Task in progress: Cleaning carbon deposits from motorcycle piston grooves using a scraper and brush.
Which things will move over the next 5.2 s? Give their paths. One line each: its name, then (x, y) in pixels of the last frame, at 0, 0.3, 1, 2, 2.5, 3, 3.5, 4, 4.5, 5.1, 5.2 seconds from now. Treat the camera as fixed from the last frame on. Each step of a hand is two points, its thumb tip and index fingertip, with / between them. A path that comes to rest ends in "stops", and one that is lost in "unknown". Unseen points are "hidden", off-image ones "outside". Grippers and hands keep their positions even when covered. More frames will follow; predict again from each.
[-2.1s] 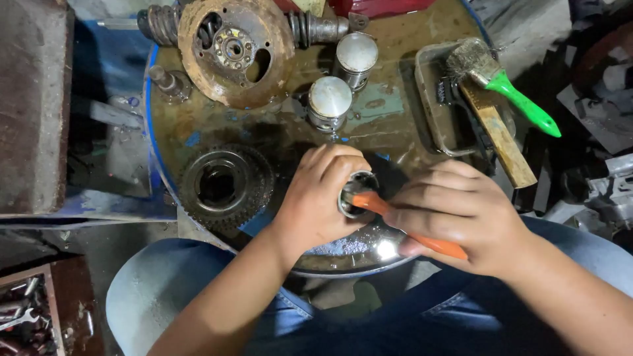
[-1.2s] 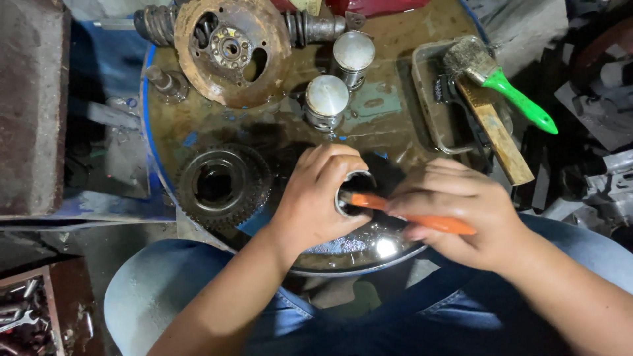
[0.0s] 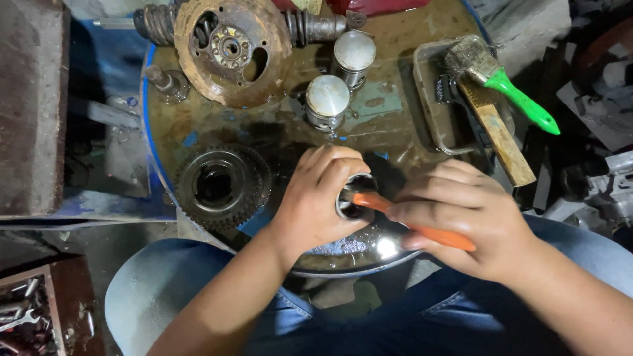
orange-handled paintbrush: (398, 214) (401, 212) (396, 218) (395, 213) (392, 212) (396, 210) (391, 207) (388, 213) (392, 211) (414, 206) (434, 199)
right hand: (405, 244)/(390, 215) (414, 244)/(394, 214) (400, 249)/(385, 222) (400, 242)/(386, 215) (394, 241)/(383, 214) (407, 239)/(391, 215) (395, 232)/(382, 210) (391, 243)/(378, 216) (395, 240)/(382, 215) (430, 227)/(407, 207) (458, 213)/(430, 195)

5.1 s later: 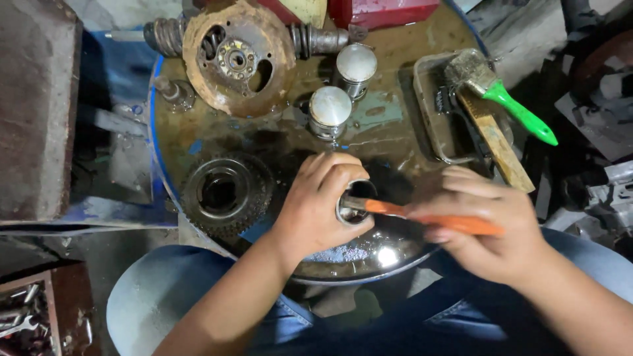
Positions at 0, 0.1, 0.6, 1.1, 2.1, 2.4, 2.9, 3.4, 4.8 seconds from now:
orange-handled paintbrush: (415, 214) (435, 207) (511, 163) (551, 114) (494, 117) (462, 113) (445, 126) stops
thin black cleaning brush: (469, 132) (469, 132) (469, 132) (469, 132) (469, 132) (469, 132) (469, 132) (509, 137) (515, 296)
left hand: (370, 211)/(363, 177) (371, 211)/(362, 177) (371, 208)/(362, 177) (371, 204)/(363, 182) (374, 209)/(368, 180) (372, 210)/(367, 181) (371, 209)/(367, 182) (371, 204)/(368, 183) (379, 201)/(372, 176)
right hand: (432, 235)/(408, 215) (459, 221)/(431, 203) (609, 163)/(579, 152) outside/(612, 122) (516, 122)/(506, 116) (472, 140)/(471, 114) (475, 160)/(488, 139) (518, 137)/(523, 133) (471, 236)/(477, 211)

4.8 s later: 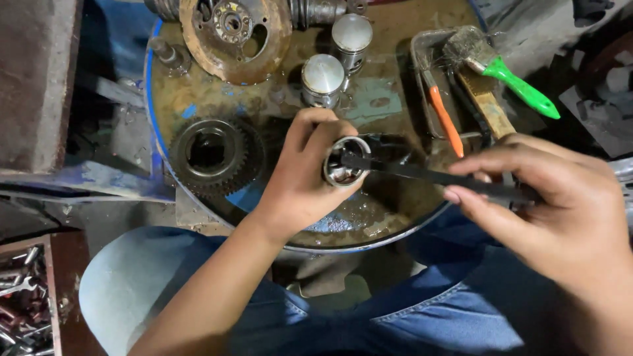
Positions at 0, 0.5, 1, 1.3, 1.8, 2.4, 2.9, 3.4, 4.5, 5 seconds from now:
hollow aluminium piston: (346, 162) (392, 188) (397, 186) (365, 144) (343, 131) (346, 139) (337, 142) (335, 144) (337, 149) (337, 154)
thin black cleaning brush: (435, 177) (582, 296) (545, 239) (444, 89) (392, 30) (380, 83) (354, 94) (351, 115) (366, 111) (353, 120)
left hand: (363, 168)/(356, 140) (402, 195)/(408, 168) (405, 202)/(419, 154) (377, 161)/(385, 116) (368, 136)/(360, 100) (357, 161)/(359, 111) (347, 164)/(352, 117) (339, 170)/(352, 118) (347, 178)/(357, 122) (348, 178)/(357, 126)
right hand: (447, 197)/(455, 173) (533, 238)/(486, 207) (511, 199)/(461, 185) (452, 136)/(423, 136) (437, 122)/(432, 119) (402, 169)/(389, 154) (394, 174)/(381, 162) (383, 194)/(373, 178) (413, 191)/(396, 173) (392, 185)/(375, 172)

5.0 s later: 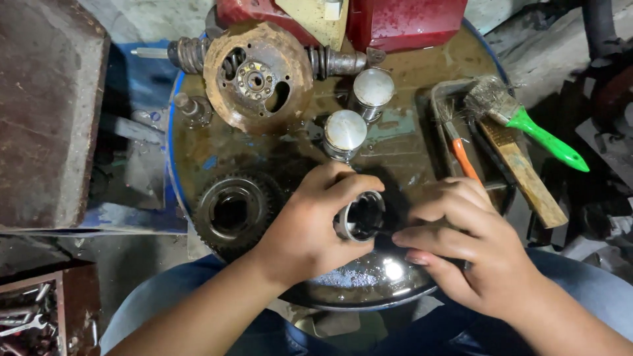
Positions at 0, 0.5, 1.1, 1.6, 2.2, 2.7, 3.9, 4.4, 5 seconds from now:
hollow aluminium piston: (360, 216) (366, 214) (367, 210) (365, 211) (370, 210) (368, 211) (372, 211) (363, 201) (369, 203)
thin black cleaning brush: (398, 237) (441, 215) (434, 202) (409, 203) (436, 195) (418, 201) (430, 196) (411, 190) (409, 193)
left hand: (371, 239)/(380, 190) (374, 221)/(383, 185) (348, 218)/(380, 180) (357, 224)/(374, 181) (355, 206)/(369, 181) (356, 208)/(369, 182) (350, 208)/(372, 181) (353, 195)/(362, 173) (344, 200)/(365, 176)
right hand: (422, 260)/(401, 240) (465, 206)/(437, 198) (467, 186)/(444, 168) (446, 184)/(422, 170) (470, 176)/(453, 147) (457, 183)/(440, 152) (470, 178)/(456, 140) (454, 171)/(441, 136) (450, 175)/(438, 139)

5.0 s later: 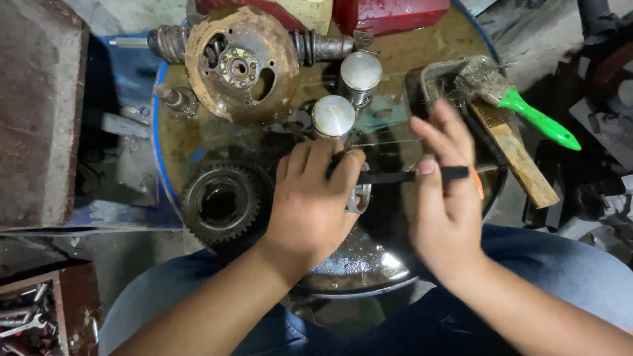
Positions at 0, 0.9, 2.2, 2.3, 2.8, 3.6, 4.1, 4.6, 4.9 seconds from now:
thin black cleaning brush: (396, 177) (438, 162) (394, 178) (407, 168) (428, 165) (417, 168) (390, 185) (409, 176) (393, 187)
left hand: (333, 188)/(352, 162) (340, 179)/(351, 155) (339, 193)/(351, 164) (346, 188)/(350, 162) (337, 192)/(344, 159) (345, 201)/(346, 158) (343, 200)/(346, 166) (350, 187)/(346, 169) (350, 200)/(344, 174)
right hand: (437, 157)/(424, 121) (473, 140)/(465, 98) (428, 155)/(414, 124) (446, 144)/(431, 112) (461, 142)/(445, 106) (455, 147)/(438, 110) (429, 165)/(404, 134) (441, 156)/(416, 125) (420, 165)/(395, 141)

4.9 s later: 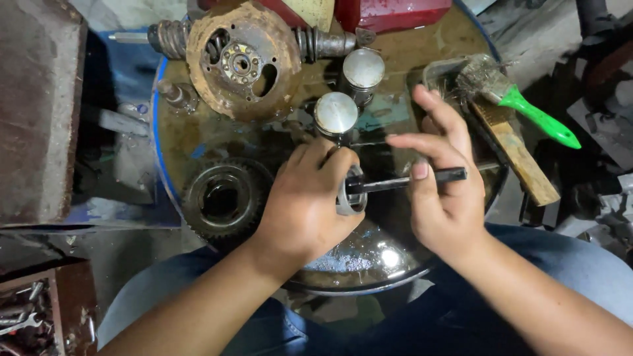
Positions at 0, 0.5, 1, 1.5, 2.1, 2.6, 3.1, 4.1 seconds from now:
hollow aluminium piston: (351, 191) (350, 189) (354, 197) (344, 203) (348, 205) (347, 213) stops
thin black cleaning brush: (398, 183) (421, 175) (421, 174) (399, 208) (428, 191) (406, 214) (425, 222) (414, 225)
left hand: (352, 196)/(347, 170) (352, 199)/(346, 177) (357, 212)/(351, 181) (355, 229)/(352, 196) (356, 233)/(355, 198) (359, 244)/(361, 204) (350, 245)/(350, 208) (350, 241)/(352, 203)
right hand: (425, 161)/(399, 136) (449, 157)/(415, 135) (447, 152)/(410, 133) (423, 204)/(397, 156) (452, 185)/(421, 138) (431, 210)/(394, 173) (436, 239)/(410, 221) (436, 246)/(412, 226)

